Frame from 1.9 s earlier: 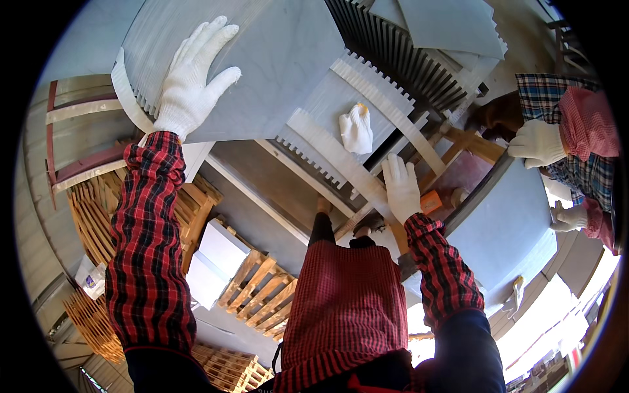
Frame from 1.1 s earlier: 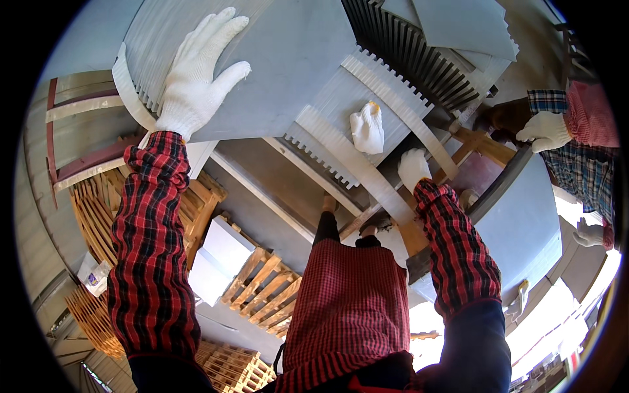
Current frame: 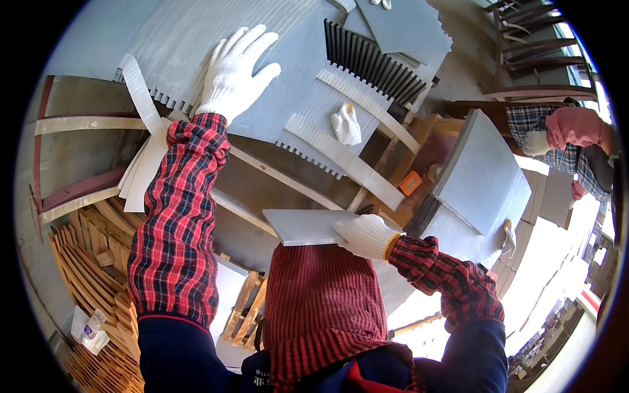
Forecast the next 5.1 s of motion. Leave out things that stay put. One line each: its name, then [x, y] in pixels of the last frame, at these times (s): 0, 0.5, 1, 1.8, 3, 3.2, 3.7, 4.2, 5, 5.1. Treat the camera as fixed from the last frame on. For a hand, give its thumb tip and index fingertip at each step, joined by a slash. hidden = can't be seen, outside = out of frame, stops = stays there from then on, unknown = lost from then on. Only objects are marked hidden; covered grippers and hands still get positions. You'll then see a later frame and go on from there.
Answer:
grey square stone tile: [319, 227] [388, 267] [412, 259] [411, 250] [410, 248] [414, 250] [416, 253] [404, 248] stops
white work glove with yellow cuff: [508, 239] [508, 239] [508, 239] [510, 221] [415, 287] [429, 268] [388, 261] [441, 258] [407, 293] [414, 295]
left hand: [272, 65]/[272, 34] [304, 221]/[317, 221] [377, 239]/[371, 243] [385, 232]/[364, 234] [376, 237]/[371, 237] [392, 240]/[375, 237] [379, 227]/[380, 227] [384, 227]/[360, 231] stops
right hand: [344, 240]/[346, 232] [415, 310]/[415, 300] [440, 274]/[443, 266] [502, 223]/[509, 223] [420, 272]/[439, 259] [439, 252]/[458, 244] [384, 256]/[398, 237] [445, 251]/[462, 240] [410, 297]/[420, 285] [415, 300]/[426, 288]

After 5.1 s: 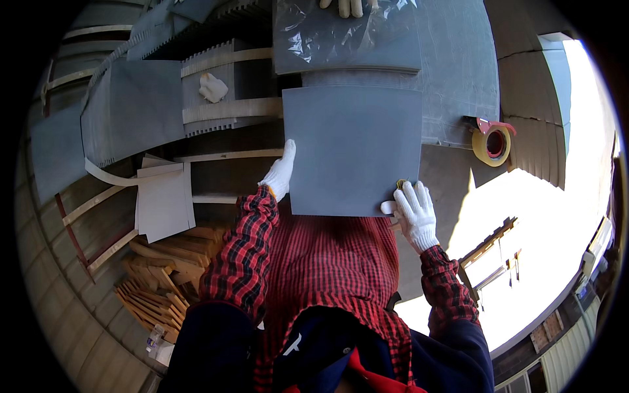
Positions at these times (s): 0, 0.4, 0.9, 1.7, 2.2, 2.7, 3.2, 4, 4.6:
grey square stone tile: [354, 150] [355, 150] [350, 150] [193, 181] [260, 88] [344, 31] [349, 10] [341, 11] [337, 9]
white work glove with yellow cuff: [397, 204] [458, 94] [464, 56] stops
left hand: [290, 141]/[298, 156] [290, 141]/[299, 156] [295, 140]/[296, 158] [187, 132]/[212, 118] [213, 100]/[242, 91] [281, 46]/[282, 42] [291, 18]/[286, 20] [293, 47]/[277, 61] [302, 47]/[294, 57]
right hand: [397, 210]/[397, 189] [460, 71]/[468, 53] [421, 151]/[425, 145] [450, 166]/[473, 125] [411, 119]/[401, 110] [440, 63]/[431, 71] [431, 34]/[425, 44] [438, 14]/[450, 9] [397, 49]/[432, 48]

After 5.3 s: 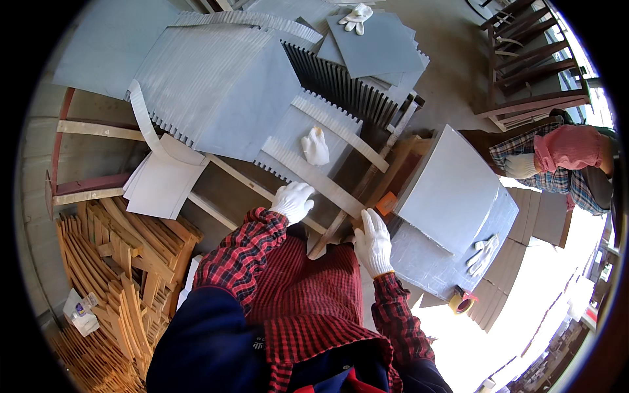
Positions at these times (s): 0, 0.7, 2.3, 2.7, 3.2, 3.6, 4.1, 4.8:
grey square stone tile: hidden hidden hidden [282, 233] [310, 228] [370, 267] [367, 259] [377, 267]
white work glove with yellow cuff: [483, 254] [483, 254] [483, 254] [483, 254] [483, 254] [483, 254] [483, 254] [473, 264]
left hand: [314, 204]/[314, 191] [332, 199]/[334, 182] [282, 248]/[280, 237] [237, 233]/[247, 234] [249, 208]/[270, 208] [323, 233]/[325, 235] [332, 233]/[323, 236] [342, 251]/[331, 252]
right hand: [363, 230]/[369, 212] [343, 181]/[339, 161] [346, 206]/[349, 205] [303, 242]/[302, 234] [343, 248]/[346, 244] [403, 289]/[408, 283] [418, 282]/[430, 271] [468, 270]/[471, 266]

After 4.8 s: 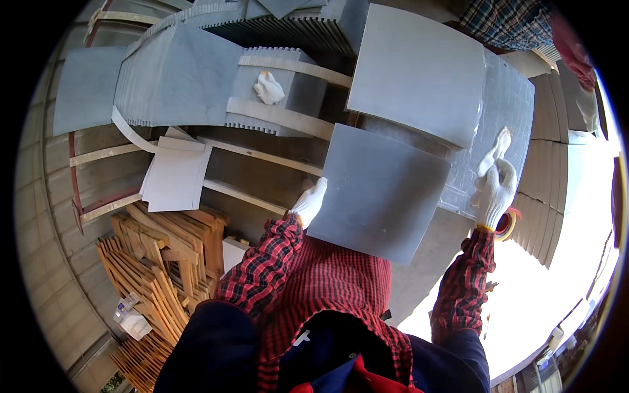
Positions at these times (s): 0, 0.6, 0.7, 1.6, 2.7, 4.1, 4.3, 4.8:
white work glove with yellow cuff: [494, 157] [328, 146] [331, 143] [392, 183] [352, 228] [380, 283] [361, 267] [349, 246]
left hand: [324, 179]/[323, 187] [319, 169]/[318, 180] [321, 171]/[320, 180] [325, 167]/[341, 179] [330, 159]/[339, 177] [334, 155]/[342, 175] stops
right hand: [492, 168]/[495, 162] [325, 156]/[328, 130] [332, 155]/[332, 127] [378, 192]/[401, 174] [342, 236]/[358, 223] [378, 285]/[388, 277] [360, 269]/[371, 263] [346, 255]/[350, 245]

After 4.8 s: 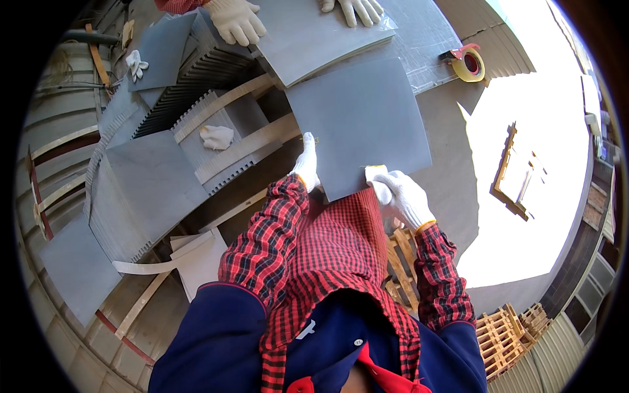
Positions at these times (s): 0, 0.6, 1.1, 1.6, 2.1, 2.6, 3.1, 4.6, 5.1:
grey square stone tile: [361, 126] [357, 139] [371, 121] [347, 89] [333, 47] [303, 21] [303, 19] hidden hidden
stack of grey stone tiles: [316, 34] [316, 34] [316, 34] [316, 34] [316, 34] [316, 34] [306, 24] outside outside
white work glove with yellow cuff: [378, 183] [416, 6] stops
left hand: [305, 133]/[327, 146] [299, 148]/[313, 166] [291, 139]/[311, 143] [259, 126]/[282, 109] [278, 95]/[284, 101] [249, 46]/[256, 59] [259, 46]/[248, 57] outside outside
right hand: [384, 192]/[379, 181] [424, 23]/outside [430, 98]/[414, 81] [391, 52]/[385, 52] [397, 24]/[395, 38] [357, 2]/[357, 12] [351, 4]/[360, 0] [352, 108]/[347, 100] [334, 104]/[335, 91]

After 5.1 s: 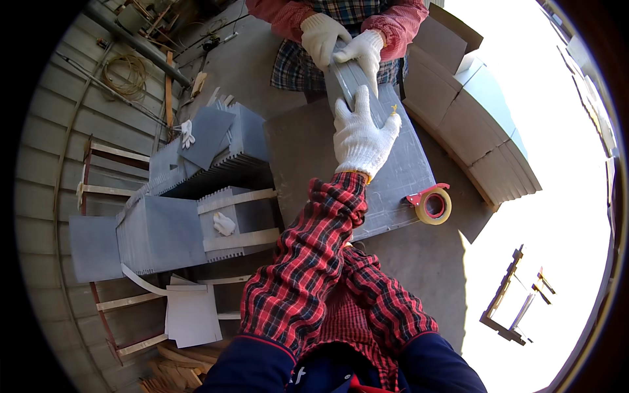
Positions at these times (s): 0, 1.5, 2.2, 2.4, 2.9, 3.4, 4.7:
stack of grey stone tiles: [354, 98] [364, 125] [360, 88] stops
red tape dispenser with tape roll: [431, 203] [419, 215] [285, 190] [290, 165] [282, 181] stops
white cardboard sheet: [193, 313] [193, 313] [193, 313] [193, 313] [193, 313] [193, 313] [203, 328]
left hand: [395, 121]/[359, 90] [377, 116]/[335, 91] [301, 359]/[297, 358] [359, 384]/[363, 384] [348, 361]/[350, 358] [220, 359]/[217, 363] [201, 356]/[199, 356]
right hand: [307, 233]/[313, 222] [425, 205]/[425, 195] [297, 181]/[305, 174] [298, 159]/[310, 153] [296, 170]/[303, 154] [273, 283]/[270, 280] [253, 344]/[255, 338]

